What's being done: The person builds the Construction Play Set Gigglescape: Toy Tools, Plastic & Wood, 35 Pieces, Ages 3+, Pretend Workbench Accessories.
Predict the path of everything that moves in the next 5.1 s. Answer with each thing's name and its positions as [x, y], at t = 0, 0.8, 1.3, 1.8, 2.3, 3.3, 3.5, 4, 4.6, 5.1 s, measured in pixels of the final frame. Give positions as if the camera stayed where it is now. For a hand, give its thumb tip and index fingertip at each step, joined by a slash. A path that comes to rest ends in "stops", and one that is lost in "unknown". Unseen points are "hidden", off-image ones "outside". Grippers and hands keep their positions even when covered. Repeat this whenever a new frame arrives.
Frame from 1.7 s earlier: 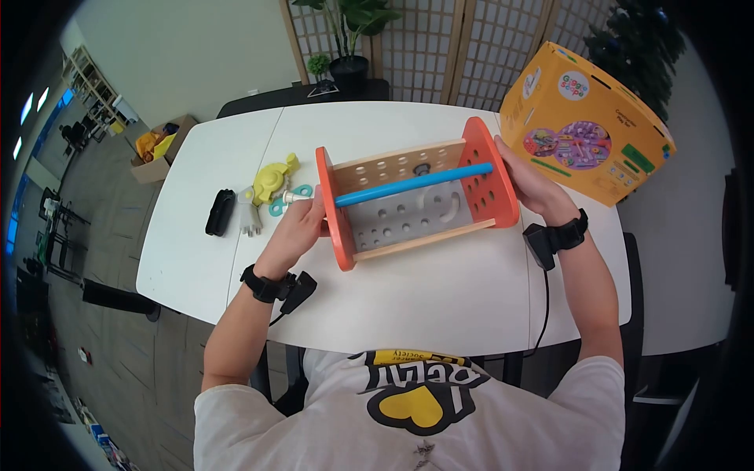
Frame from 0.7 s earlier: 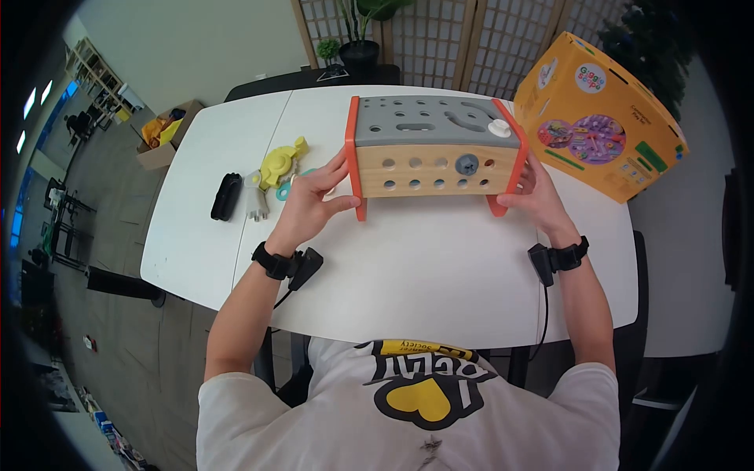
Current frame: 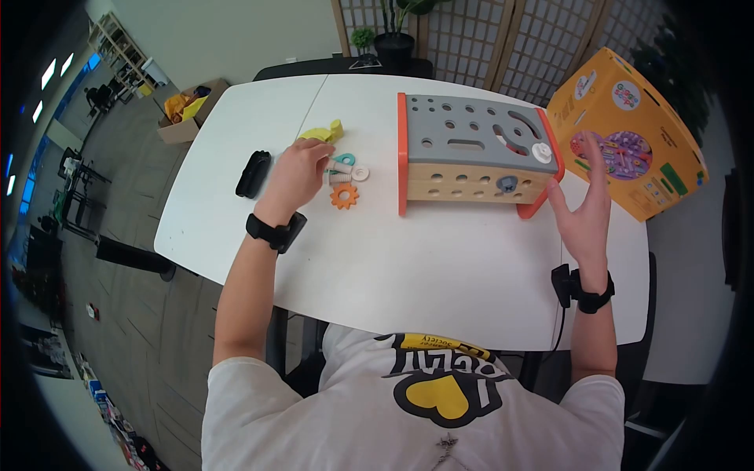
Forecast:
yellow toy circular saw: [318, 135] [318, 135] [318, 135] [318, 135] [318, 135] [318, 135] [318, 135] [318, 135] [310, 147] [302, 100]
orange gear: [344, 197] [339, 196] [339, 195] [350, 185] [435, 208] [481, 190] [485, 192] [476, 183] stops
white toy bolt: [338, 167] [333, 151] [306, 158] [348, 189] [432, 193] [472, 197] stops
left hand: [330, 162]/[338, 152] [325, 160]/[328, 149] [293, 172]/[297, 155] [362, 213]/[334, 167] [427, 227]/[409, 205] [467, 210]/[481, 149] [467, 206]/[481, 150] [466, 190]/[475, 149] [295, 181]/[280, 153] [286, 132]/[273, 112]
right hand: [552, 185]/[578, 137] [359, 224]/[354, 208] [347, 199]/[346, 192] [375, 177]/[366, 156] [433, 230]/[435, 200] [469, 202]/[471, 186] [473, 206]/[473, 184] [521, 194]/[521, 176] [537, 152]/[535, 135] [530, 157]/[529, 136]

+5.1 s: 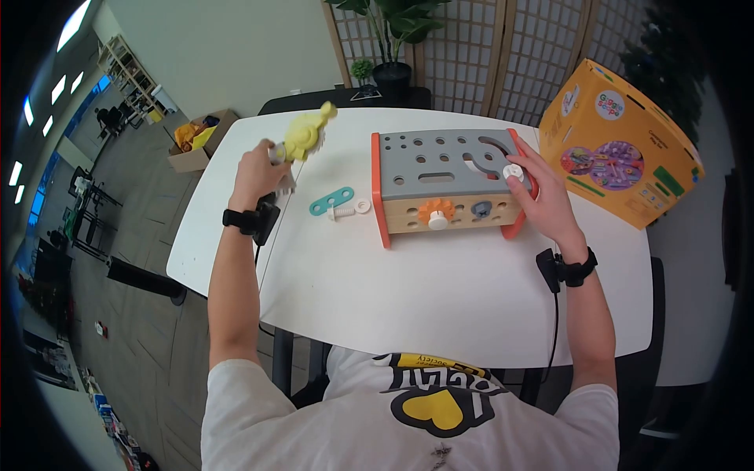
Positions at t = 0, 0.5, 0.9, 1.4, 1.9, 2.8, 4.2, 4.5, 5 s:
wooden toy workbench with orange ends: [448, 181] [446, 183] [445, 183] [453, 184] [462, 185] [471, 188] [452, 182] stops
yellow toy circular saw: [300, 138] [371, 108] [391, 124] [414, 127] [414, 127] [445, 129] [395, 110] [399, 118] [400, 122]
orange gear: [436, 213] [436, 213] [436, 213] [436, 213] [436, 213] [467, 217] [431, 143] [434, 147] [439, 152]
white toy bolt: [437, 221] [437, 221] [437, 221] [437, 221] [437, 221] [474, 223] [430, 134] [433, 138] [438, 143]
white toy bolt: [339, 214] [339, 214] [339, 214] [339, 214] [352, 186] hidden [372, 191] [377, 193] [399, 192]
left hand: [287, 168]/[275, 149] [361, 119]/[361, 86] [380, 132]/[378, 103] [345, 190]/[341, 172] [352, 201]/[351, 187] [408, 228]/[408, 161] [370, 154]/[385, 170] [376, 158]/[386, 170] [365, 211]/[370, 198]
right hand: [512, 181]/[511, 160] [510, 180]/[507, 159] [511, 179]/[508, 157] [519, 175]/[514, 154] [534, 165]/[523, 149] [527, 195]/[527, 169] [527, 170]/[515, 161] [529, 170]/[517, 164] [538, 167]/[552, 136]

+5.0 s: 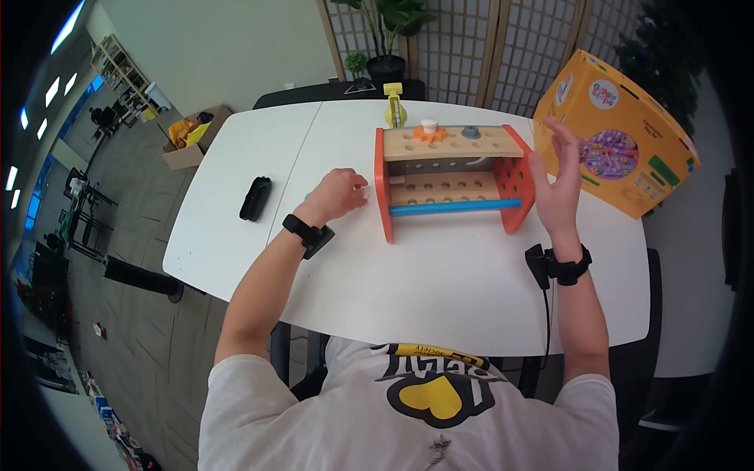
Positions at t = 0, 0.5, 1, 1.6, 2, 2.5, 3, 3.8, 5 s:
wooden toy workbench with orange ends: [451, 174] [451, 174] [453, 171] [459, 176] [467, 181] stops
white round nut: [364, 193] [364, 144] [411, 179] [411, 183] [411, 186] [411, 190] [412, 190] [412, 190] hidden
left hand: [361, 200]/[366, 188] [364, 161]/[361, 138] [382, 166]/[381, 145] [378, 186]/[377, 182] [383, 197]/[385, 190] [387, 199]/[386, 190] stops
right hand: [533, 153]/[546, 123] [430, 183]/[420, 160] [414, 183]/[411, 176] [417, 187]/[416, 183] [419, 190]/[412, 182] [417, 193]/[413, 183] [422, 194]/[417, 187] stops

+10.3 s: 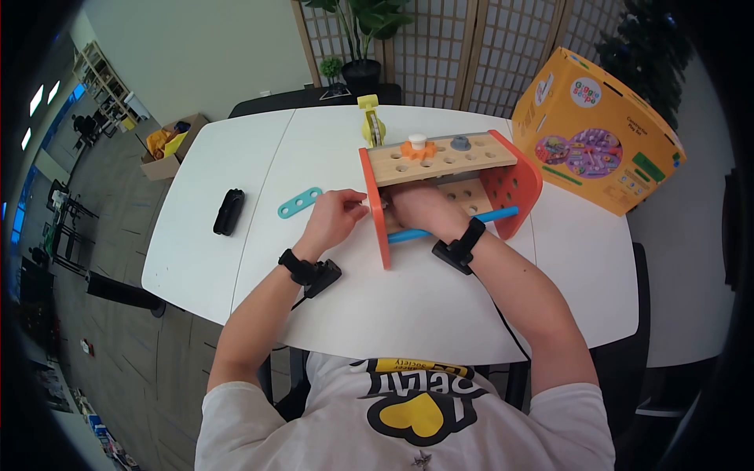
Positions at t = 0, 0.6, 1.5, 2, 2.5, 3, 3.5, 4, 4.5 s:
wooden toy workbench with orange ends: [448, 190] [447, 189] [448, 190] [448, 192] [444, 174] [442, 182] [442, 179] [436, 174] [434, 172]
yellow toy circular saw: [372, 122] [372, 122] [372, 122] [372, 122] [375, 72] [383, 115] stops
orange gear: [418, 151] [418, 151] [418, 151] [418, 151] [423, 148] [425, 214] stops
white toy bolt: [417, 141] [417, 141] [417, 141] [417, 141] [425, 142] [426, 224] stops
white toy bolt: [366, 203] [365, 202] [365, 202] [363, 189] [360, 174] [357, 156] [357, 155] hidden hidden
teal three-hole strip: [300, 203] [300, 203] [300, 203] [300, 203] [300, 203] [300, 203] [303, 202] [367, 172] [383, 172]
left hand: [363, 208]/[364, 199] [364, 209]/[365, 200] [365, 209]/[367, 201] [363, 164]/[360, 175] [369, 171]/[363, 139] [366, 227]/[354, 169] [298, 222]/[294, 199] [345, 182]/[352, 163] [332, 172]/[331, 148]
right hand: [397, 205]/[390, 198] [394, 205]/[388, 198] [394, 204]/[389, 200] [534, 143]/[525, 145] [534, 185]/[522, 148] [521, 226]/[519, 177] [518, 197]/[519, 159] [510, 177]/[508, 143] [511, 175]/[510, 142]

